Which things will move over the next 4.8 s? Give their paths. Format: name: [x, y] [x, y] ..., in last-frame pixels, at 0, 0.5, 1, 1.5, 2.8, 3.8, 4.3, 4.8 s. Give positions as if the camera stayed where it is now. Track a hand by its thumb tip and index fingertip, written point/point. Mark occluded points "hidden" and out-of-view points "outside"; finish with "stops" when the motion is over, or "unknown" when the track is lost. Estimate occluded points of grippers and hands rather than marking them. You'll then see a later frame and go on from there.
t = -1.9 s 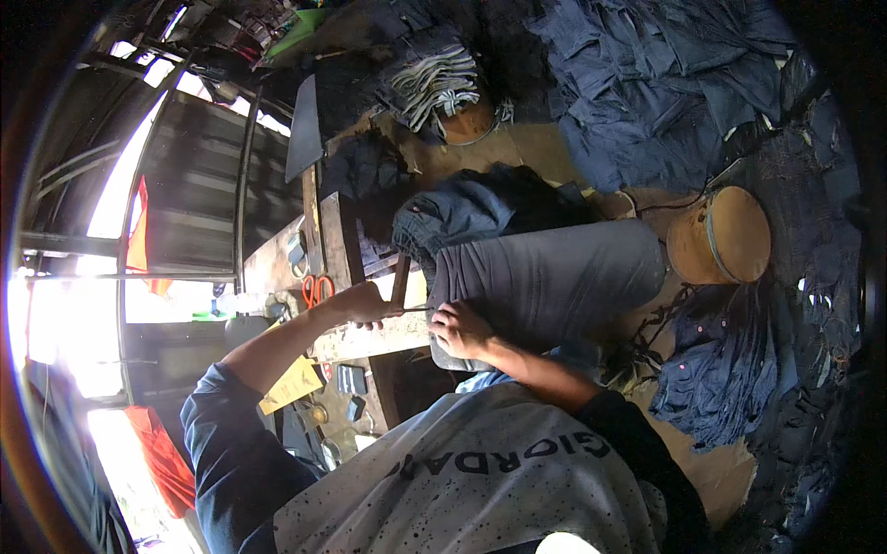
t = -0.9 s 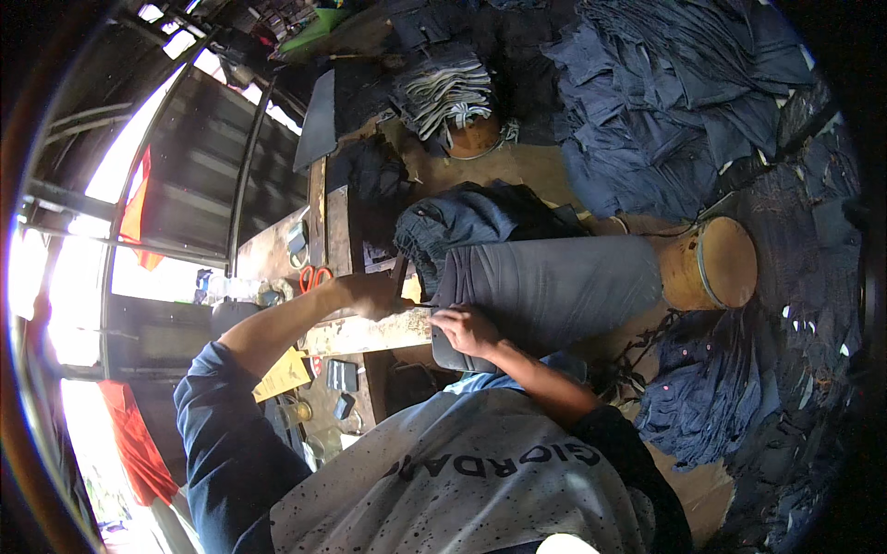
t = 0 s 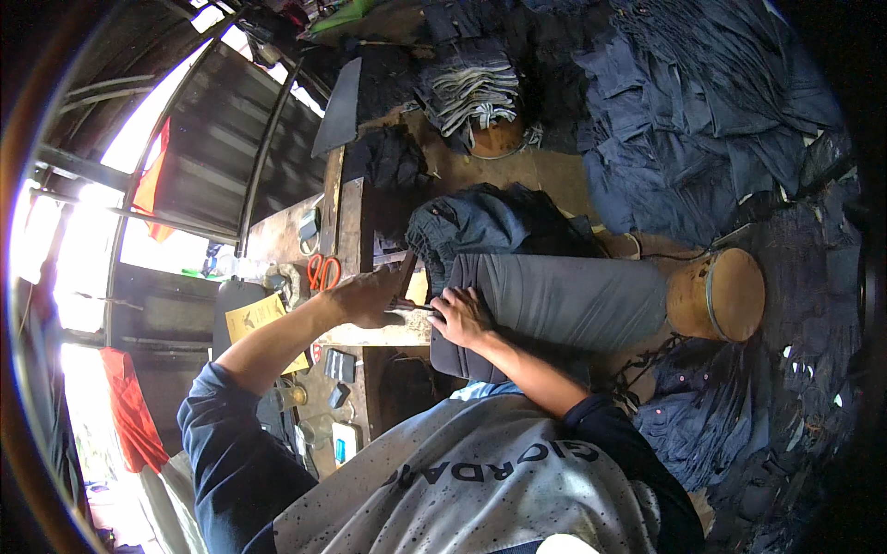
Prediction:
red and black screwdriver: [401, 305] [399, 304] [401, 300] [400, 302] [369, 326] [358, 435] [342, 423] [341, 437]
left hand: [408, 308]/[407, 273] [396, 310]/[396, 303] [399, 292]/[391, 283] [405, 297]/[388, 295] [346, 326]/[353, 328] [353, 453]/[363, 445] [334, 442]/[345, 434] [334, 454]/[346, 451]
right hand: [430, 317]/[435, 302] [425, 325]/[427, 304] [423, 325]/[426, 307] [426, 324]/[429, 303] [443, 303]/[449, 297] [443, 301]/[440, 292] [444, 304]/[445, 285] [382, 349]/[385, 345]

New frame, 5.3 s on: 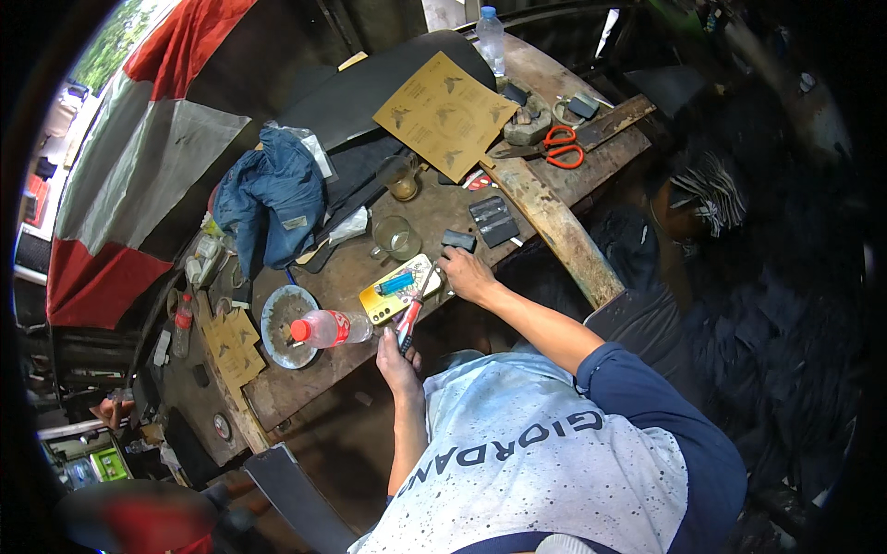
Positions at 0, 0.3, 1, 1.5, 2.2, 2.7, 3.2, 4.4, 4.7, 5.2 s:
red and black screwdriver: [412, 313] [439, 297] [659, 438] [661, 457] [672, 455] [673, 458] [662, 452] [656, 443] stops
left hand: [384, 328]/[400, 334] [414, 314]/[438, 317] [654, 443]/[654, 432] [656, 468]/[658, 455] [664, 468]/[673, 452] [664, 471]/[676, 457] [664, 452]/[656, 456] [656, 448]/[646, 451] [660, 453]/[656, 440] [662, 449]/[662, 434]
right hand: [446, 269]/[446, 267] [491, 273]/[490, 268] [687, 417]/[678, 420] [674, 409]/[658, 403] [675, 411]/[659, 411] [675, 411]/[659, 409] [668, 406]/[655, 408] [669, 401]/[660, 400] [673, 402]/[664, 401] [678, 403]/[662, 403]

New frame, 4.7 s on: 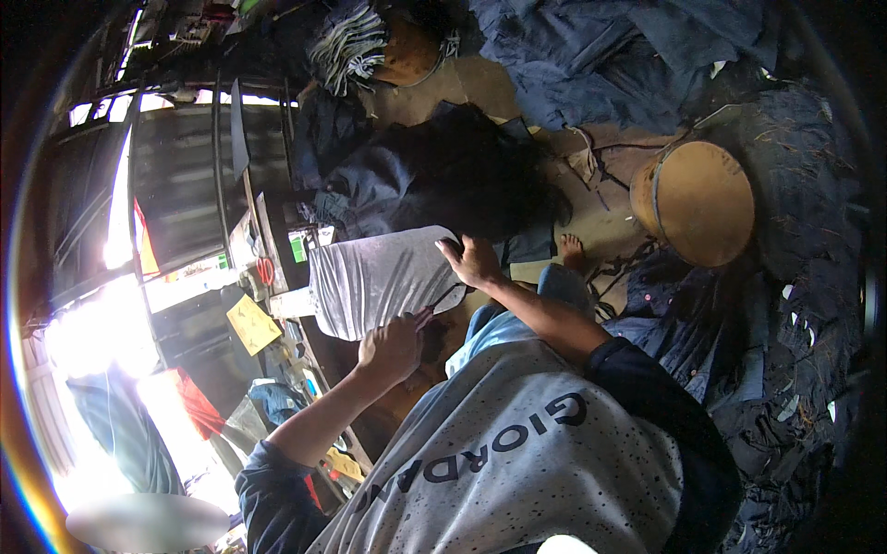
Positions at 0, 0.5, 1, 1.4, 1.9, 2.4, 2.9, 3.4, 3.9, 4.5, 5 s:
left hand: [419, 330]/[408, 325] [422, 322]/[405, 315] [411, 306]/[415, 318] [416, 318]/[408, 332] [407, 312]/[400, 305] [408, 322]/[393, 307] [419, 328]/[404, 313] [411, 323]/[405, 293] [420, 336]/[403, 316] [417, 333]/[405, 311] [420, 327]/[401, 327]
right hand: [439, 245]/[455, 240] [437, 242]/[458, 243] [436, 243]/[458, 242] [437, 245]/[459, 245] [439, 243]/[462, 245] [438, 254]/[449, 232] [455, 291]/[446, 272] stops

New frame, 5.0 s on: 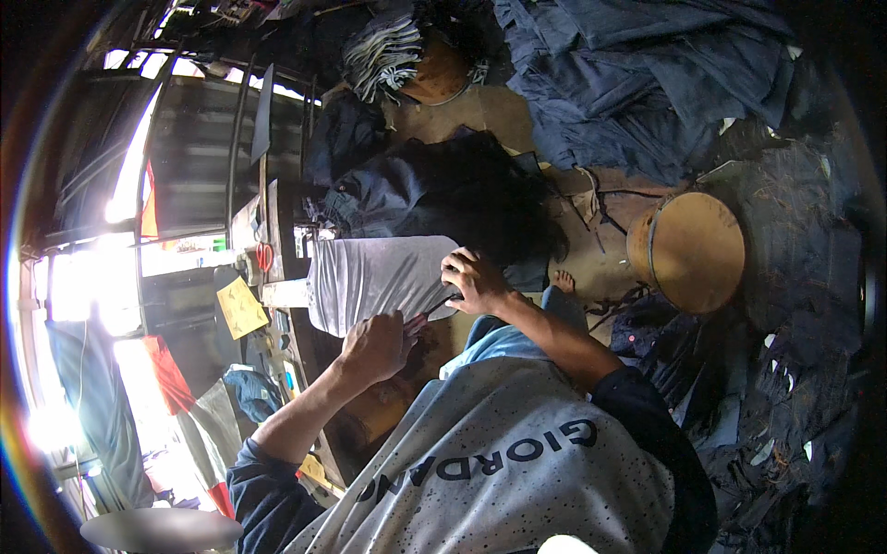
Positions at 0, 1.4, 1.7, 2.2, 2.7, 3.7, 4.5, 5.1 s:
red and black screwdriver: [417, 323] [410, 342] [380, 362] [330, 408] [335, 424] [330, 390] [356, 324] [330, 374]
dark gray ridged padded board: [384, 281] [384, 281] [384, 281] [384, 281] [384, 281] [391, 262] [393, 265] [362, 199]
white tapered board: hidden hidden hidden hidden hidden hidden [402, 312] [352, 315]
left hand: [417, 327]/[397, 325] [407, 352]/[419, 358] [378, 372]/[389, 377] [331, 413]/[342, 411] [335, 428]/[345, 425] [330, 395]/[336, 394] [358, 319]/[366, 312] [331, 359]/[333, 356]
right hand: [451, 302]/[448, 282] [464, 294]/[454, 287] [471, 260]/[471, 250] [305, 343]/[303, 338] [301, 347]/[296, 341] [407, 271]/[410, 211] [393, 244]/[421, 205] [361, 164]/[392, 159]

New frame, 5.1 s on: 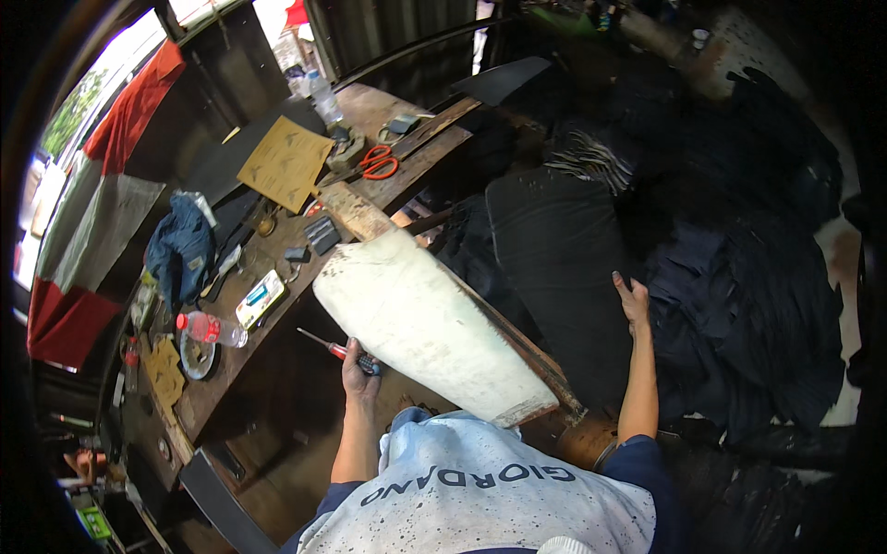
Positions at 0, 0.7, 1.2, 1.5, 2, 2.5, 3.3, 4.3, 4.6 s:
red and black screwdriver: [337, 350] [363, 329] [374, 324] [376, 350] [403, 375] hidden hidden [422, 385] [451, 379]
dark gray ridged padded board: [565, 277] [495, 287] [487, 320] [420, 317] [453, 330] [456, 331] [459, 326] [475, 340] [501, 337]
white tapered board: [430, 328] [450, 335] [442, 348] [426, 356] [407, 367] [412, 369] hidden hidden hidden
left hand: [355, 339]/[358, 338] [383, 322]/[391, 317] [389, 323]/[401, 322] [383, 354]/[405, 350] [398, 341]/[410, 342] [400, 335]/[417, 346] [398, 329]/[417, 339] [418, 343]/[435, 344] [449, 341]/[459, 346]
right hand: [612, 273]/[614, 287] [499, 386]/[515, 374] [478, 411]/[489, 404] [452, 404]/[451, 377] [446, 392]/[464, 356] [477, 360]/[509, 312] [481, 351]/[513, 307] [504, 356]/[543, 329] [527, 351]/[559, 324]

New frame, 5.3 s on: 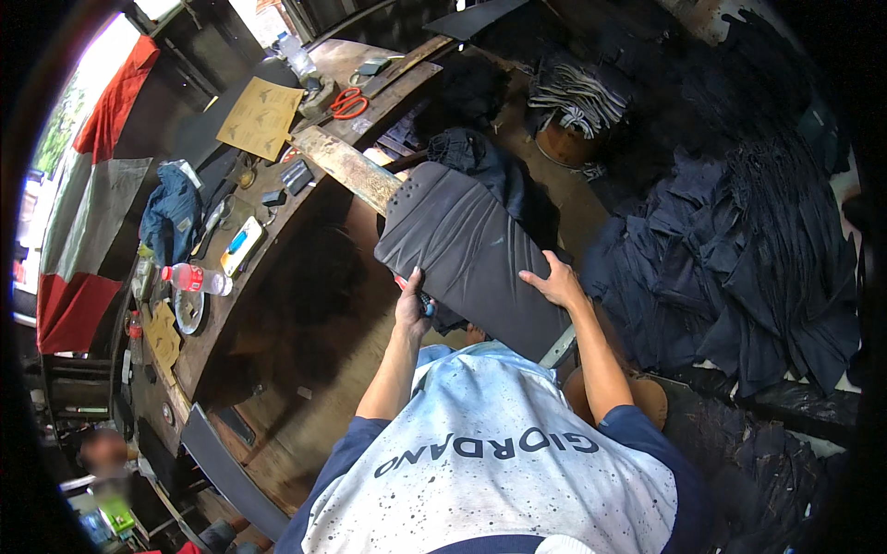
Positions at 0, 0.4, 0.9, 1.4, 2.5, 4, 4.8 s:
red and black screwdriver: [405, 285] [401, 282] [386, 281] [376, 283] [381, 289] [375, 286] [377, 282]
left hand: [416, 267]/[425, 271] [411, 268]/[418, 273] [401, 267]/[404, 278] [392, 269]/[399, 277] [397, 277]/[400, 290] [389, 273]/[397, 278] [392, 271]/[400, 277]
right hand: [521, 275]/[545, 250] [522, 274]/[543, 250] [530, 273]/[546, 256] [537, 289]/[543, 279] [547, 295]/[557, 284] [541, 293]/[543, 288] [547, 291]/[555, 280]

